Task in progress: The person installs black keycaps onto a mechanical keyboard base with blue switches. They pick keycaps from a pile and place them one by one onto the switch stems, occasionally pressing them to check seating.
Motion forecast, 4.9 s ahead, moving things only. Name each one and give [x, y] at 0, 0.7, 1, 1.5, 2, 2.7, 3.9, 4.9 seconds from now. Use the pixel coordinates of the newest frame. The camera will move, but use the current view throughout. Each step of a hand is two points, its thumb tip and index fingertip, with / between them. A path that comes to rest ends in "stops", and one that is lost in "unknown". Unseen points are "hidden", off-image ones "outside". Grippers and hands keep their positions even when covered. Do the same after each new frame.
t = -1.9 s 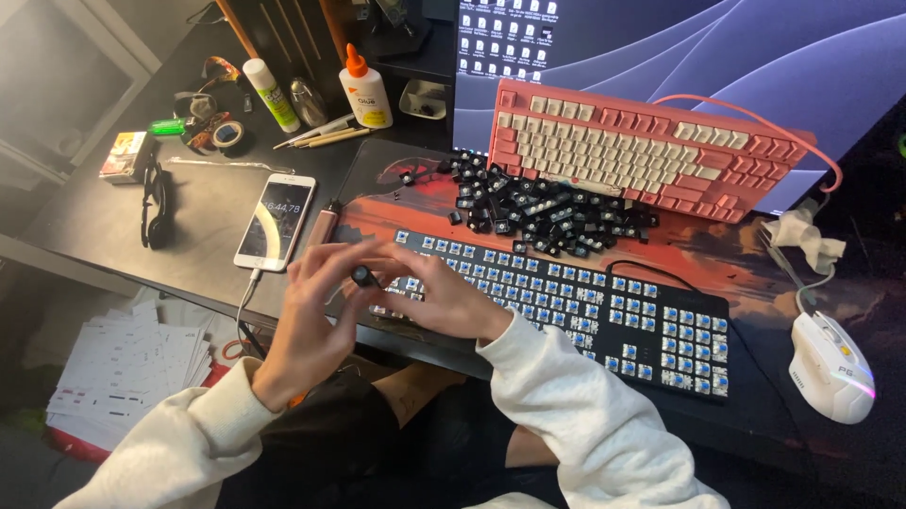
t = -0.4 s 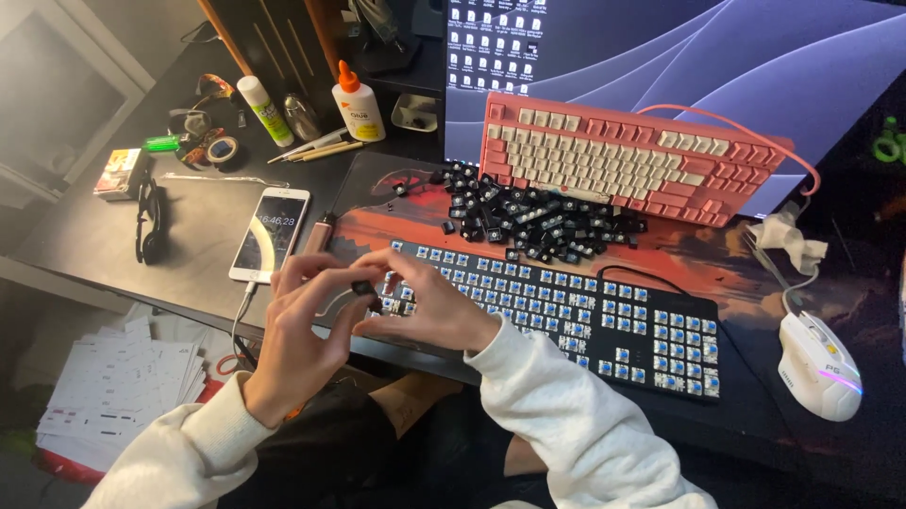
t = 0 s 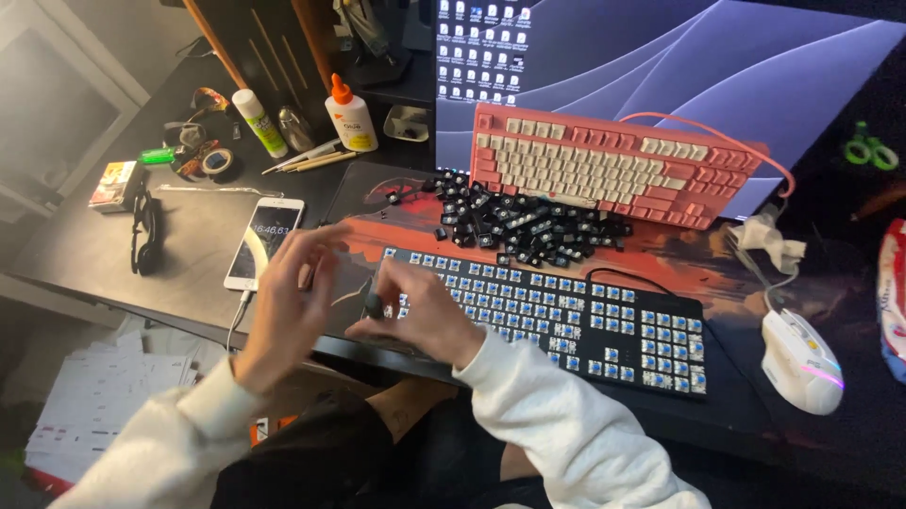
black-handled screwdriver: [374, 304] [472, 479] [474, 485] [514, 359] [511, 359] [460, 338] [485, 299] [472, 297]
left hand: [328, 259]/[351, 226] [367, 251]/[382, 222] [368, 231]/[381, 213] [480, 329]/[483, 329] [479, 336]/[481, 336] [435, 348]/[432, 330] stops
right hand: [350, 333]/[376, 304] [448, 484]/[464, 463] [452, 487]/[466, 466] [483, 354]/[488, 339] [477, 348]/[482, 338] [451, 344]/[457, 333] [475, 307]/[459, 294] [458, 306]/[451, 300]

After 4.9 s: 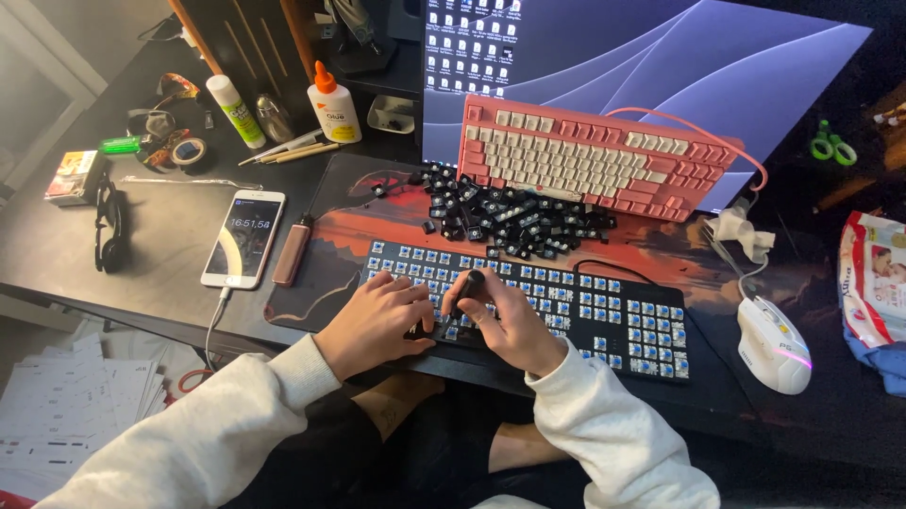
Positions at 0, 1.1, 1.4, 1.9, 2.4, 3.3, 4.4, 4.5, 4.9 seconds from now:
black-handled screwdriver: [469, 290] [447, 301] [438, 301] [433, 301] [443, 305] [443, 315] [444, 306] stops
left hand: [427, 343]/[424, 327] [440, 312]/[449, 288] [451, 318]/[449, 289] [456, 318]/[451, 268] [459, 324]/[459, 283] [441, 316]/[477, 307] [445, 305]/[463, 286] [452, 312]/[472, 289] [456, 318]/[462, 289]
right hand: [455, 299]/[447, 293] [437, 323]/[431, 281] [425, 326]/[447, 311] [434, 323]/[436, 306] [428, 332]/[438, 300] [443, 328]/[424, 293] [442, 325]/[422, 294] [443, 325]/[429, 294] [426, 336]/[430, 298]

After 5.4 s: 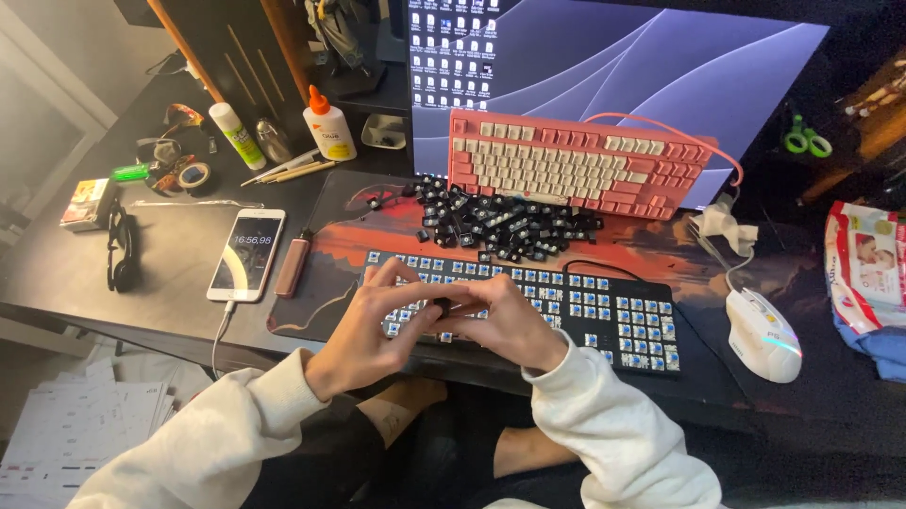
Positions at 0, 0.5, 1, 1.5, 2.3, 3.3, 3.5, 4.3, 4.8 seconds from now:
black-handled screwdriver: [440, 307] [440, 306] [442, 314] [501, 274] [635, 360] [564, 453] [560, 446] [554, 351] [537, 339]
left hand: [437, 307]/[461, 292] [446, 307]/[445, 295] [439, 308]/[456, 303] [367, 228]/[375, 218] [352, 217]/[357, 213] [518, 418]/[502, 395] [516, 415]/[504, 395] [498, 405]/[493, 405] [496, 410]/[490, 411]
right hand: [431, 328]/[419, 297] [419, 330]/[437, 310] [432, 331]/[426, 312] [473, 295]/[479, 279] [616, 371]/[613, 357] [518, 436]/[521, 421] [518, 430]/[520, 417] [539, 355]/[535, 341] [529, 344]/[535, 328]

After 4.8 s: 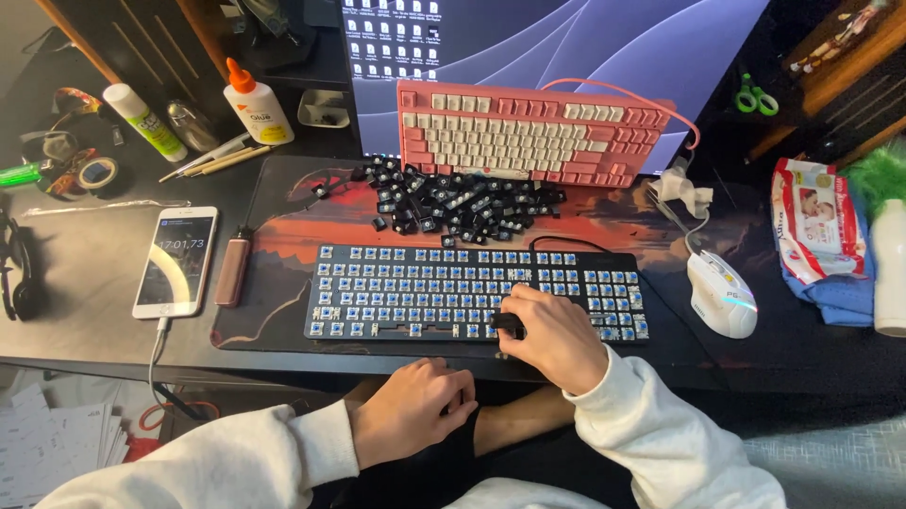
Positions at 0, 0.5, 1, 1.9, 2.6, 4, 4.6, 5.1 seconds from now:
black-handled screwdriver: [508, 325] [550, 293] [546, 298] [543, 296] [516, 314] [526, 315] stops
left hand: [473, 404]/[467, 405] [473, 404]/[467, 404] [473, 400]/[469, 398] [472, 404]/[468, 401] [521, 325]/[535, 298] [528, 324]/[557, 311] [536, 333]/[555, 306] [536, 327]/[563, 311]
right hand: [500, 331]/[505, 313] [535, 306]/[516, 272] [539, 308]/[532, 299] [536, 303]/[529, 294] [484, 340]/[514, 310] [517, 327]/[509, 308] [505, 338]/[508, 316] [516, 327]/[512, 312]

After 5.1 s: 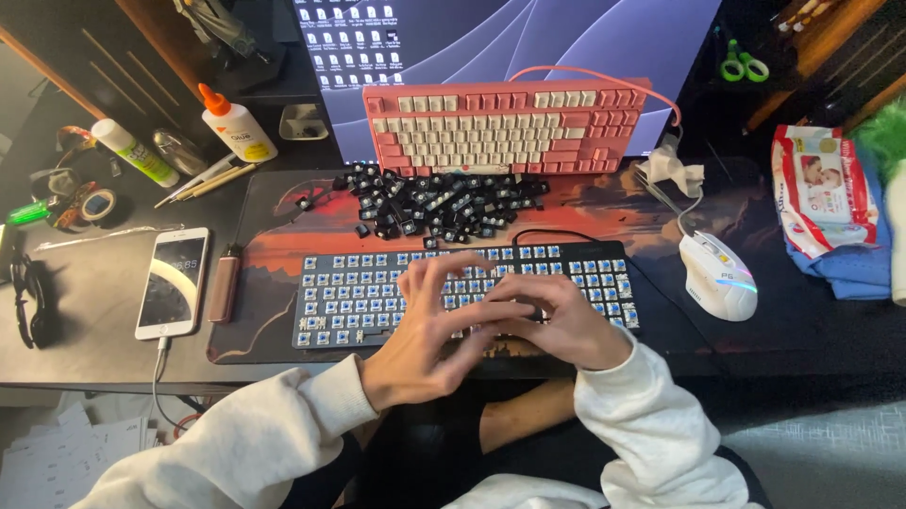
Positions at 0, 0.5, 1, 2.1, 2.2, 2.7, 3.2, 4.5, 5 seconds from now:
black-handled screwdriver: [501, 314] [514, 310] [526, 305] [572, 456] [579, 455] [616, 391] [657, 339] [710, 319] [702, 302]
left hand: [500, 323]/[525, 305] [498, 332]/[521, 335] [287, 221]/[286, 218] [523, 424]/[516, 392] [523, 425]/[515, 397] [504, 389]/[501, 369] [470, 343]/[469, 320] stops
right hand: [492, 323]/[485, 308] [504, 333]/[485, 316] [480, 315]/[482, 302] [523, 434]/[531, 424] [525, 438]/[529, 429] [579, 379]/[579, 373] [628, 330]/[634, 323] [685, 326]/[671, 291] [684, 304]/[684, 297]

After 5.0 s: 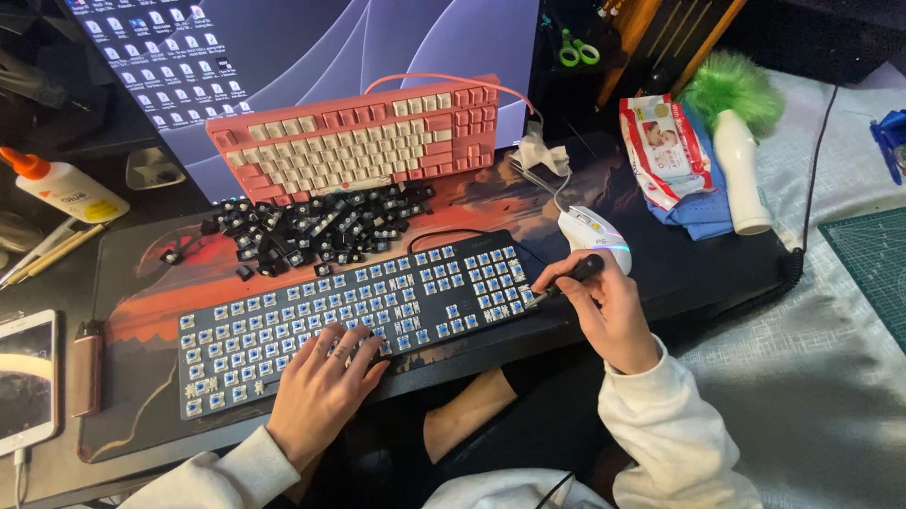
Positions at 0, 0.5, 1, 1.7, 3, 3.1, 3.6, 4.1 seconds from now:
black-handled screwdriver: [576, 274] [572, 272] [573, 271] [570, 282] [551, 280] [577, 276] [569, 284] [572, 274]
left hand: [385, 364]/[378, 341] [385, 363]/[378, 340] [385, 362]/[378, 340] [383, 363]/[377, 339] [384, 361]/[380, 339] [384, 362]/[381, 338] [381, 361]/[377, 344] [447, 367]/[431, 323]
right hand: [561, 279]/[561, 272] [558, 277]/[556, 268] [559, 276]/[558, 271] [532, 294]/[549, 281] [563, 277]/[536, 262] [557, 268]/[560, 274] [550, 273]/[559, 279] [558, 269]/[558, 277]

